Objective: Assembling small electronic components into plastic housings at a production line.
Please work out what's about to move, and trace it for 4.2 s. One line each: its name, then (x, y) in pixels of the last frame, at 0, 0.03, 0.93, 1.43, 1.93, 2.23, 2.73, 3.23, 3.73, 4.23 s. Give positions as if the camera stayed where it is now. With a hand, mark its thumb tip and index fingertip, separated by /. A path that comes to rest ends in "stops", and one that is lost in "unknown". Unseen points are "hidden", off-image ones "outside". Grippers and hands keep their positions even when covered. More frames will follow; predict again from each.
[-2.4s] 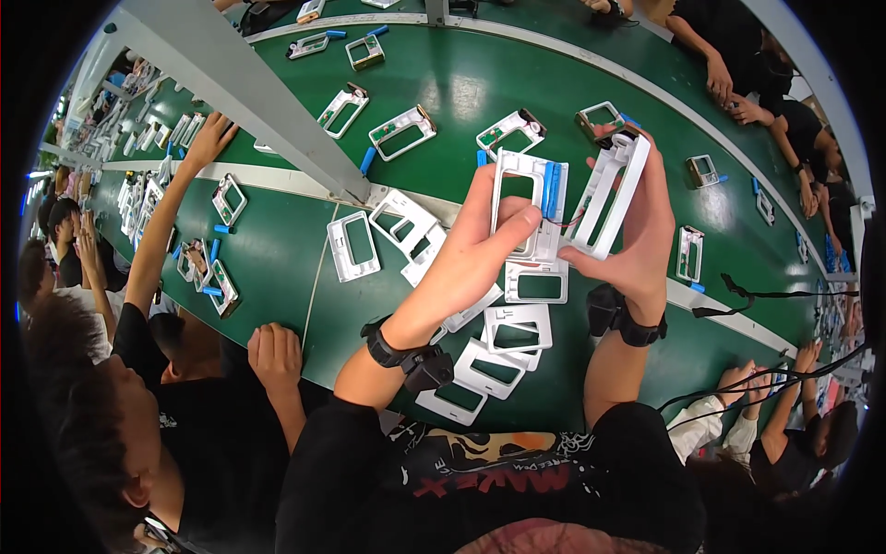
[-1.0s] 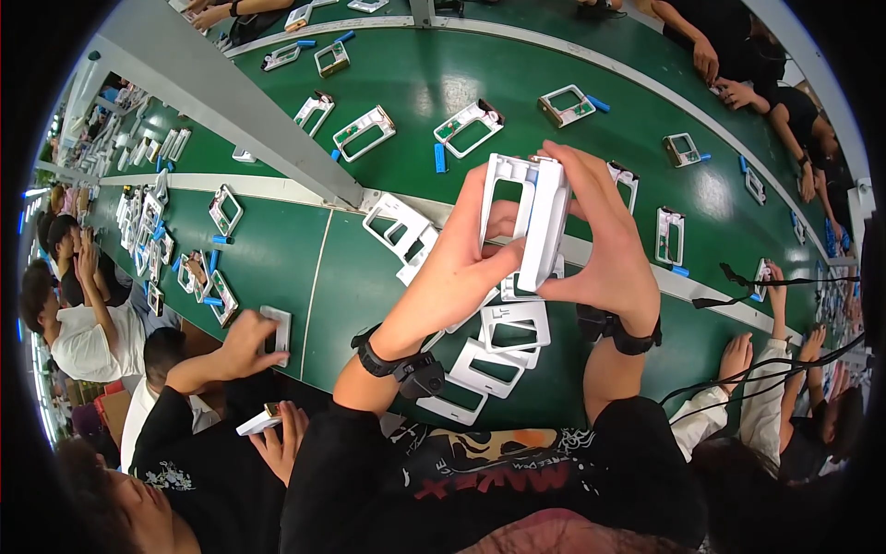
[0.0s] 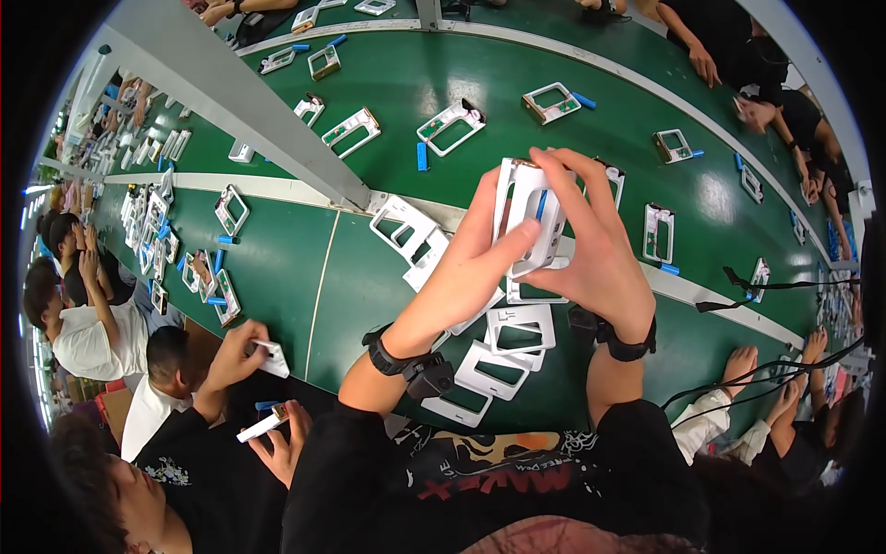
white housing with circuit board and wired blue battery: (537, 216) (536, 216) (525, 210) (515, 208) (518, 207) (525, 211) (538, 211) (547, 207) (512, 206) (523, 221)
white plastic cover frame: (507, 208) (506, 208) (495, 201) (484, 198) (490, 198) (504, 204) (518, 204) (523, 199) (493, 208) (514, 227)
left hand: (529, 224)/(527, 167) (529, 223)/(527, 167) (514, 205)/(513, 156) (503, 208)/(498, 153) (504, 202)/(499, 152) (513, 206)/(513, 159) (526, 199)/(533, 165) (539, 202)/(540, 159) (519, 198)/(518, 168) (475, 173)/(503, 158)
right hand: (529, 269)/(534, 154) (528, 269)/(531, 154) (518, 261)/(523, 150) (516, 250)/(513, 151) (518, 249)/(515, 151) (526, 256)/(524, 155) (539, 256)/(537, 154) (544, 260)/(545, 153) (518, 257)/(512, 167) (531, 293)/(618, 155)

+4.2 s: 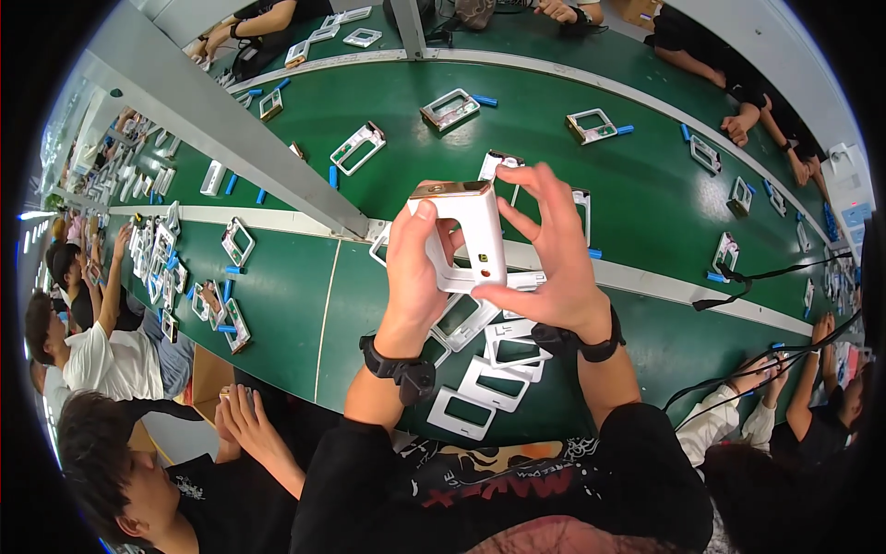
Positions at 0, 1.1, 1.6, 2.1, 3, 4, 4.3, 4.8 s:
white housing with circuit board and wired blue battery: (464, 233) (514, 229) (546, 231) (576, 253) (532, 250) (502, 234) (501, 230) (458, 255)
white plastic cover frame: (457, 238) (510, 238) (545, 241) hidden hidden (502, 239) (501, 235) (475, 255)
left hand: (425, 198)/(452, 184) (490, 239)/(502, 195) (540, 249)/(532, 203) (580, 275)/(570, 227) (552, 259)/(546, 225) (462, 198)/(479, 186) (460, 195)/(478, 181) (435, 201)/(469, 180)
right hand: (478, 292)/(520, 168) (532, 252)/(527, 195) (599, 246)/(551, 189) (633, 226)/(603, 236) (569, 209)/(555, 232) (527, 203)/(505, 203) (535, 197)/(511, 196) (528, 250)/(503, 236)

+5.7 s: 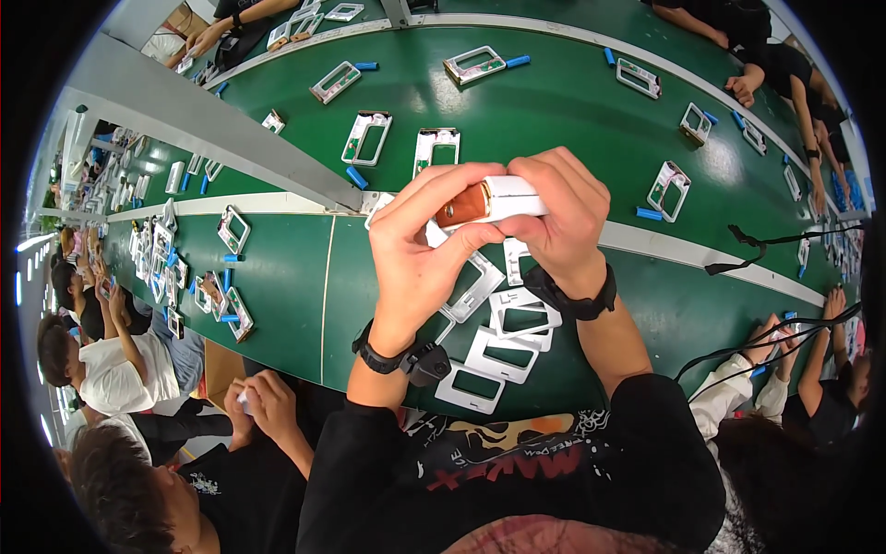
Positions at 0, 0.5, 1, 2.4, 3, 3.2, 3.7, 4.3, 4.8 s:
white housing with circuit board and wired blue battery: (490, 202) (534, 229) (504, 201) (395, 397) (394, 478) (388, 481) (480, 460) (554, 431) (611, 437)
white plastic cover frame: (507, 190) hidden hidden (424, 325) (420, 413) (422, 407) (437, 381) (436, 352) (428, 364)
left hand: (495, 224)/(483, 171) (542, 241)/(537, 201) (529, 218)/(518, 182) (329, 336)/(408, 326) (343, 448)/(395, 434) (346, 446)/(395, 429) (376, 423)/(421, 400) (396, 382)/(418, 361) (440, 411)/(441, 397)
right hand: (500, 194)/(510, 167) (580, 185)/(560, 199) (550, 144)/(544, 174) (398, 459)/(336, 362) (405, 503)/(353, 456) (403, 505)/(351, 453) (483, 511)/(459, 400) (632, 453)/(507, 378) (688, 446)/(567, 400)

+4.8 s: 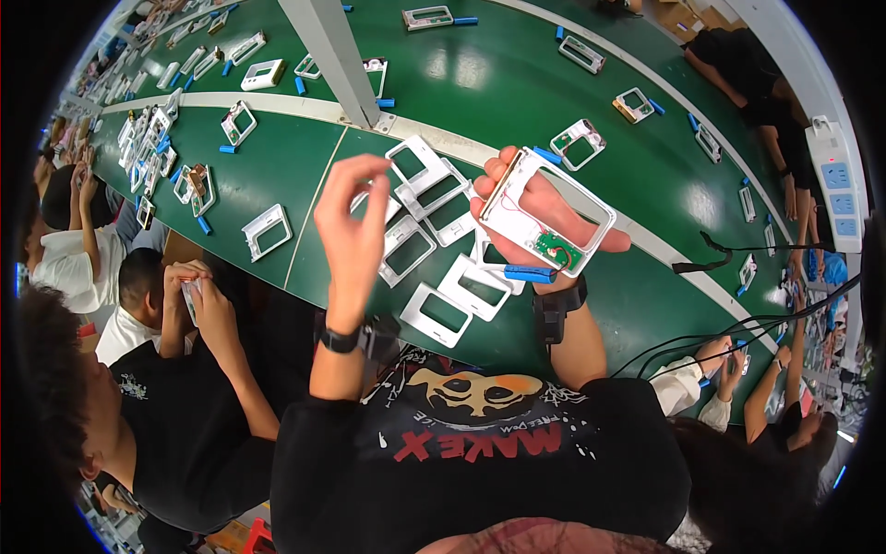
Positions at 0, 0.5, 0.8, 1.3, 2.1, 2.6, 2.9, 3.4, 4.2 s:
white housing with circuit board and wired blue battery: (548, 212) (540, 216) (540, 208) (579, 211) (456, 238) (407, 204) (355, 231) (363, 254) (400, 229)
white plastic cover frame: (374, 208) (373, 208) (373, 208) (373, 208) (320, 238) (371, 250) (376, 259) (381, 270) (390, 250)
left hand: (382, 180)/(387, 164) (487, 264)/(501, 214) (489, 249)/(504, 200) (534, 268)/(556, 232) (314, 263)/(291, 226) (362, 291)/(330, 237) (375, 299)/(332, 243) (376, 302)/(328, 239) (395, 286)/(348, 226)
right hand: (633, 259)/(505, 151) (626, 264)/(490, 157) (630, 249)/(496, 149) (655, 253)/(524, 157) (456, 322)/(464, 160) (384, 277)/(420, 135) (339, 299)/(347, 160) (354, 321)/(351, 188) (374, 281)/(391, 173)

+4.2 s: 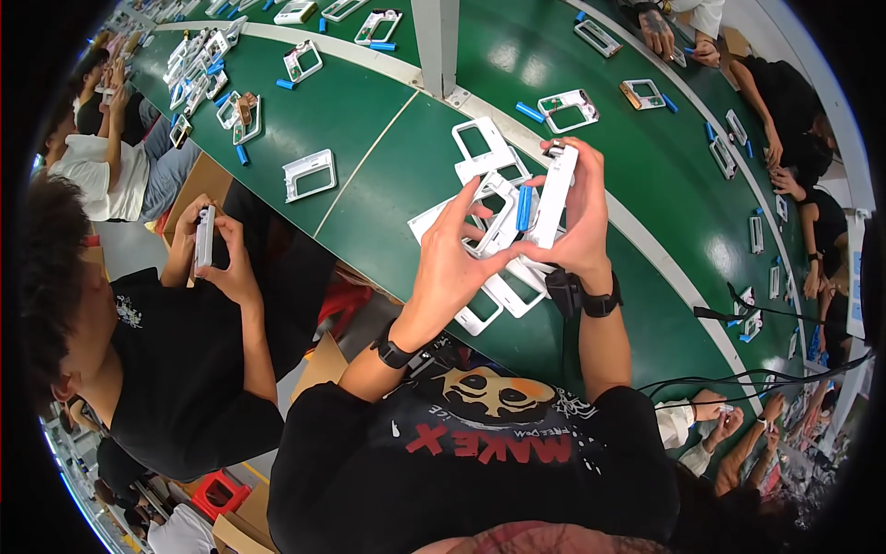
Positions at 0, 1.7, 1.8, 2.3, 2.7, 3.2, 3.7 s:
white housing with circuit board and wired blue battery: (555, 197) (499, 209) (498, 208) (511, 216) (504, 214) (502, 217) (500, 221)
white plastic cover frame: (496, 217) (478, 213) (478, 212) (486, 207) (483, 208) stops
left hand: (510, 256)/(476, 177) (470, 210)/(465, 180) (471, 210)/(466, 179) (507, 230)/(493, 174) (511, 234)/(492, 173) (512, 233)/(491, 172) (510, 242)/(487, 177)
right hand: (505, 244)/(561, 136) (478, 261)/(491, 153) (478, 262)/(490, 153) (495, 267)/(501, 164) (493, 260)/(495, 162) unknown

